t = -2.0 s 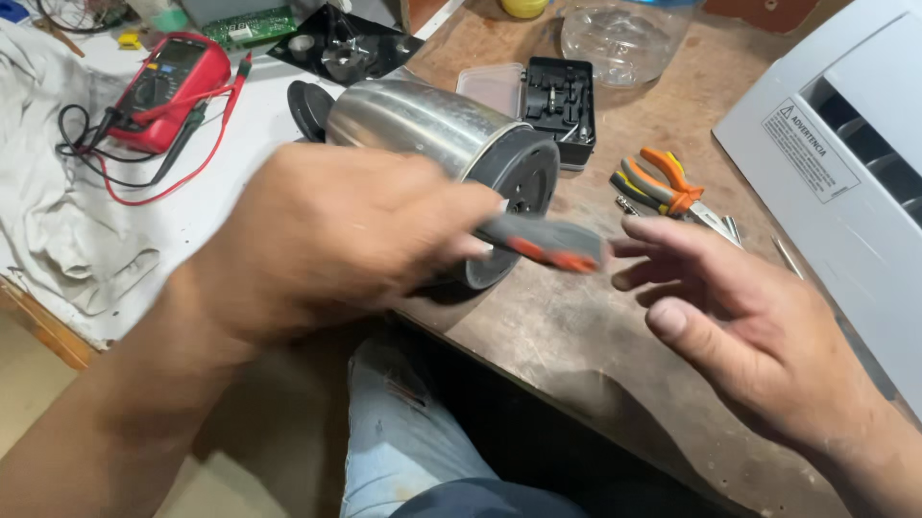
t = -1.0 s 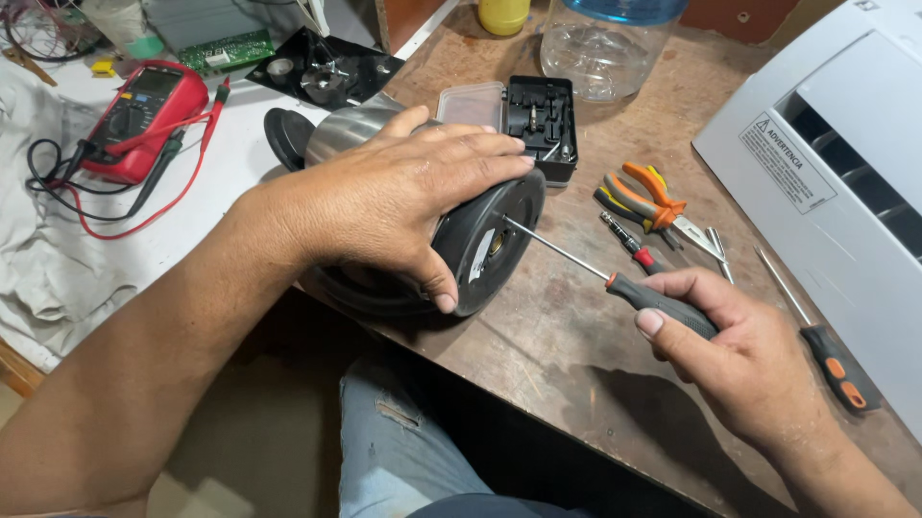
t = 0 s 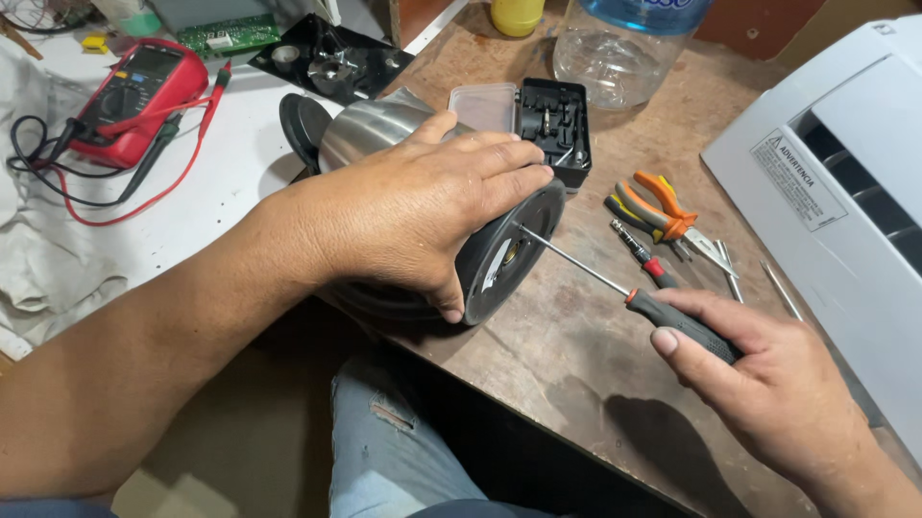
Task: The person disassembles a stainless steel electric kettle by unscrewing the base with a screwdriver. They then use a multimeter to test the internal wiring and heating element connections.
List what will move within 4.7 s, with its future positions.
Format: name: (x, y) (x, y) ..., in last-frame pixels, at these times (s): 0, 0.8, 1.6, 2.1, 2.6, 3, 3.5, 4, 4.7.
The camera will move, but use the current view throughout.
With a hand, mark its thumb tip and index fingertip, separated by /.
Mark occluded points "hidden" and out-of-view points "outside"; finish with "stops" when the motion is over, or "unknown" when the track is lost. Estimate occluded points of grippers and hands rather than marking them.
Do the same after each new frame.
stainless steel electric kettle: (432, 204) (426, 225) (427, 204) (428, 200) (427, 204) stops
gray and orange screwdriver: (638, 301) (658, 287) (658, 337) (650, 332) (645, 321) (648, 312) (660, 295) (662, 301) (653, 311)
left hand: (452, 333)/(549, 175) (433, 347)/(535, 195) (453, 348)/(575, 192) (451, 352)/(562, 193) (455, 353)/(557, 193) (457, 351)/(557, 188) (472, 350)/(561, 185) (463, 349)/(560, 187) (463, 347)/(561, 189)
right hand: (659, 339)/(648, 307) (688, 316)/(659, 302) (677, 332)/(637, 328) (662, 346)/(644, 321) (652, 333)/(652, 293) (623, 324)/(661, 313) (770, 295)/(741, 295) (725, 344)/(725, 307) (724, 324)/(703, 311)

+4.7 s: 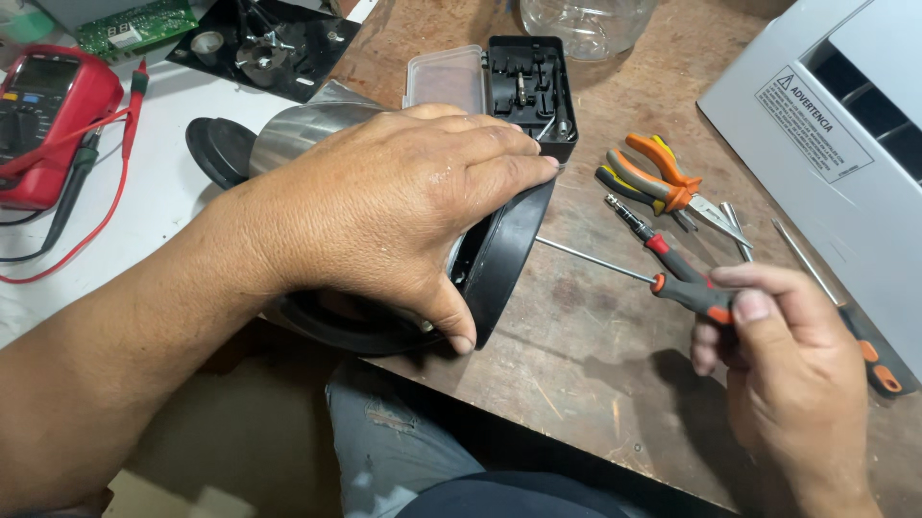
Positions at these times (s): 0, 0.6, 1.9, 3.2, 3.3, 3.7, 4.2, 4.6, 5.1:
gray and orange screwdriver: (663, 285) (671, 277) (642, 270) (621, 261) (621, 263) (649, 189) (684, 99) (711, 27) (655, 321)
left hand: (459, 362)/(549, 168) (461, 357)/(548, 166) (464, 357)/(550, 164) (467, 347)/(554, 164) (470, 345)/(554, 166) (467, 352)/(553, 164) (466, 350)/(543, 164) (466, 356)/(548, 156) (459, 354)/(547, 162)
right hand: (743, 294)/(718, 280) (756, 309)/(784, 233) (621, 259)/(645, 315) (523, 239)/(541, 256) (535, 233)/(546, 249) (543, 261)/(555, 261) (617, 105)/(630, 106) (659, 21)/(672, 59) (615, 326)/(609, 298)

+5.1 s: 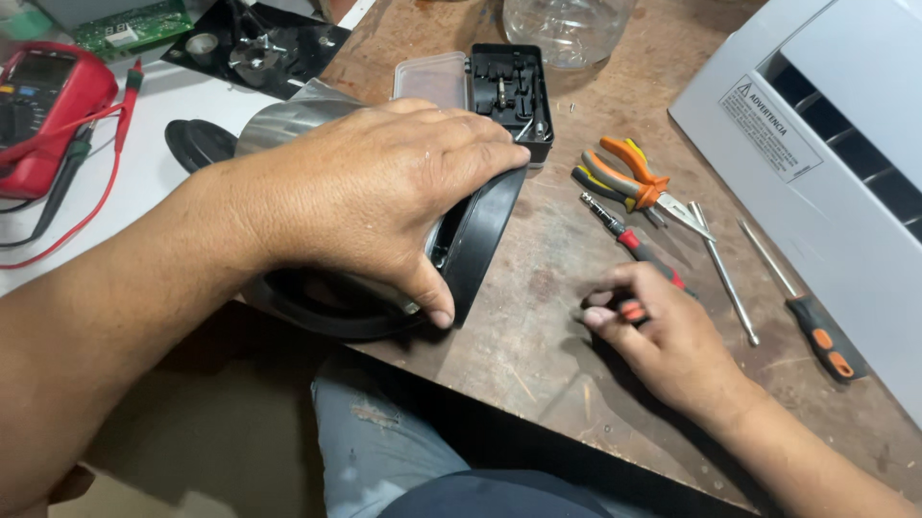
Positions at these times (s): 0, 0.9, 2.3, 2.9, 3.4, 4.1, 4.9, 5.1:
gray and orange screwdriver: (630, 311) (585, 327) (585, 329) (574, 319) (596, 318) (599, 316) (604, 313) (608, 311)
right hand: (592, 315)/(587, 290) (588, 338)/(576, 337) (590, 340)/(576, 341) (595, 351)/(576, 310) (585, 338)/(613, 319) (625, 286)/(633, 271) (678, 312)/(659, 313) (664, 342)/(693, 306)

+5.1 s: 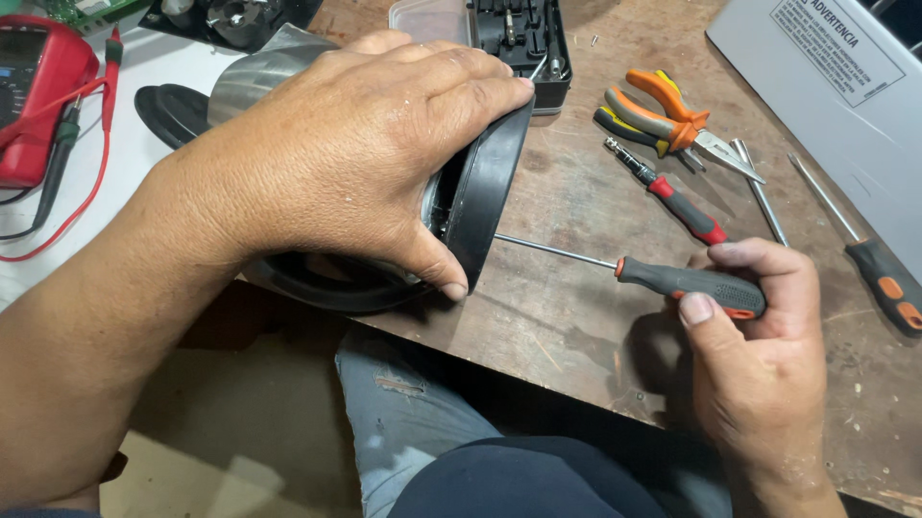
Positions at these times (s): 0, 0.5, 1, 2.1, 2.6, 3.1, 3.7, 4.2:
gray and orange screwdriver: (627, 269) (628, 267) (626, 264) (629, 259) (626, 259) (625, 265) (593, 252) hidden
right hand: (691, 301)/(725, 259) (685, 300)/(722, 254) (754, 269)/(692, 233) (676, 304)/(730, 229) (735, 264)/(713, 227) (675, 272)/(657, 276) (569, 264)/(611, 283) (493, 234)/(512, 247)

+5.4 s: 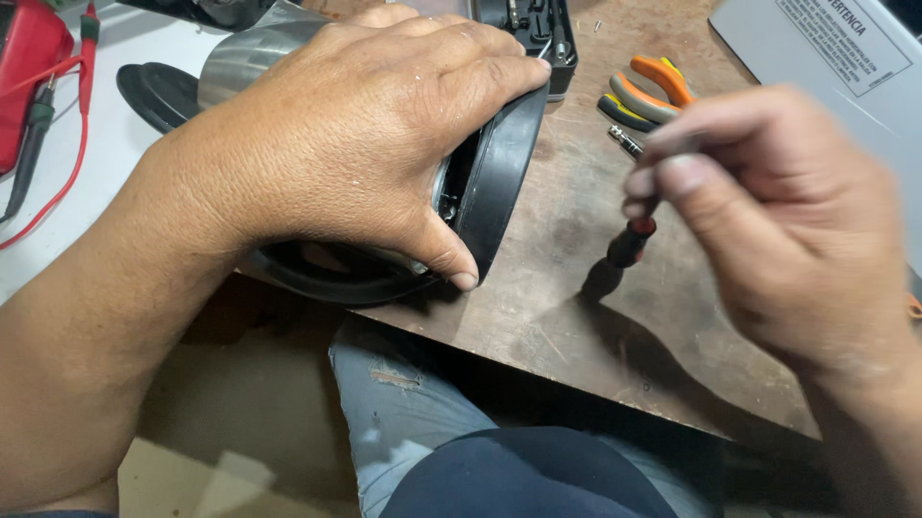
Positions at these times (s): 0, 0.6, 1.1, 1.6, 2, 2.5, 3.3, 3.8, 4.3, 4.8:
gray and orange screwdriver: (641, 224) (629, 288) (625, 277) (620, 271) (624, 273) (622, 274) (616, 266) (560, 250) (554, 238) (547, 224)
right hand: (669, 165)/(659, 146) (628, 311)/(624, 284) (623, 296)/(615, 275) (618, 287)/(610, 273) (619, 290)/(609, 279) (619, 290)/(611, 279) (598, 298)/(601, 262) (535, 261)/(551, 272) (503, 217)/(519, 249) (500, 228)/(510, 236)

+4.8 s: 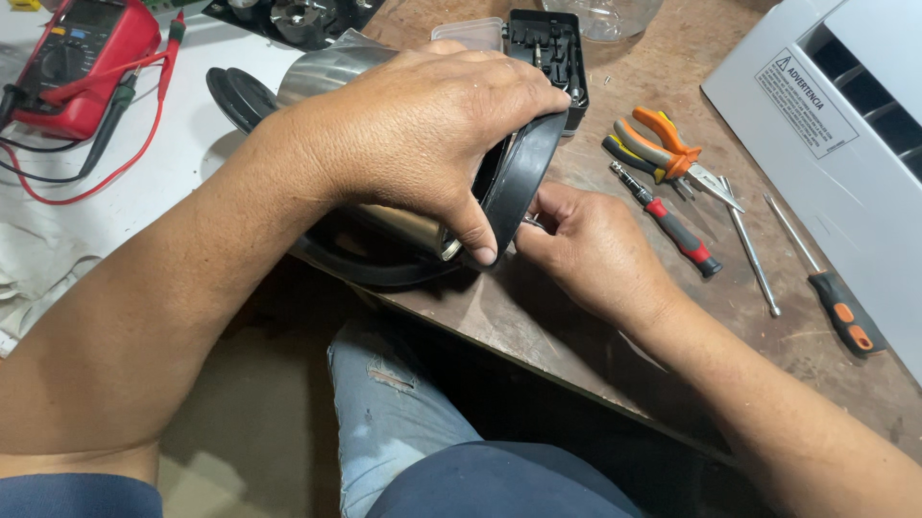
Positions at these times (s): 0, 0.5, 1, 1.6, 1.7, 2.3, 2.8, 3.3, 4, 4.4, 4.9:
stainless steel electric kettle: (411, 152) (404, 156) (400, 158) (423, 165) (422, 165) (425, 165) (427, 162) (419, 165) stops
gray and orange screwdriver: (555, 232) (674, 64) (777, 102) (629, 258) (625, 241) (611, 239) (616, 240) (616, 235) stops
small silver screw: hidden (631, 72) (608, 92) stops
right hand: (514, 231)/(522, 239) (654, 80)/(661, 92) (716, 6)/(706, 39) (625, 290)/(626, 259) (627, 269)/(616, 236) (617, 257)/(604, 242) (626, 231)/(594, 266) (607, 249)/(615, 220) (609, 216)/(631, 216) (748, 176)/(702, 190) (621, 224)/(643, 265)

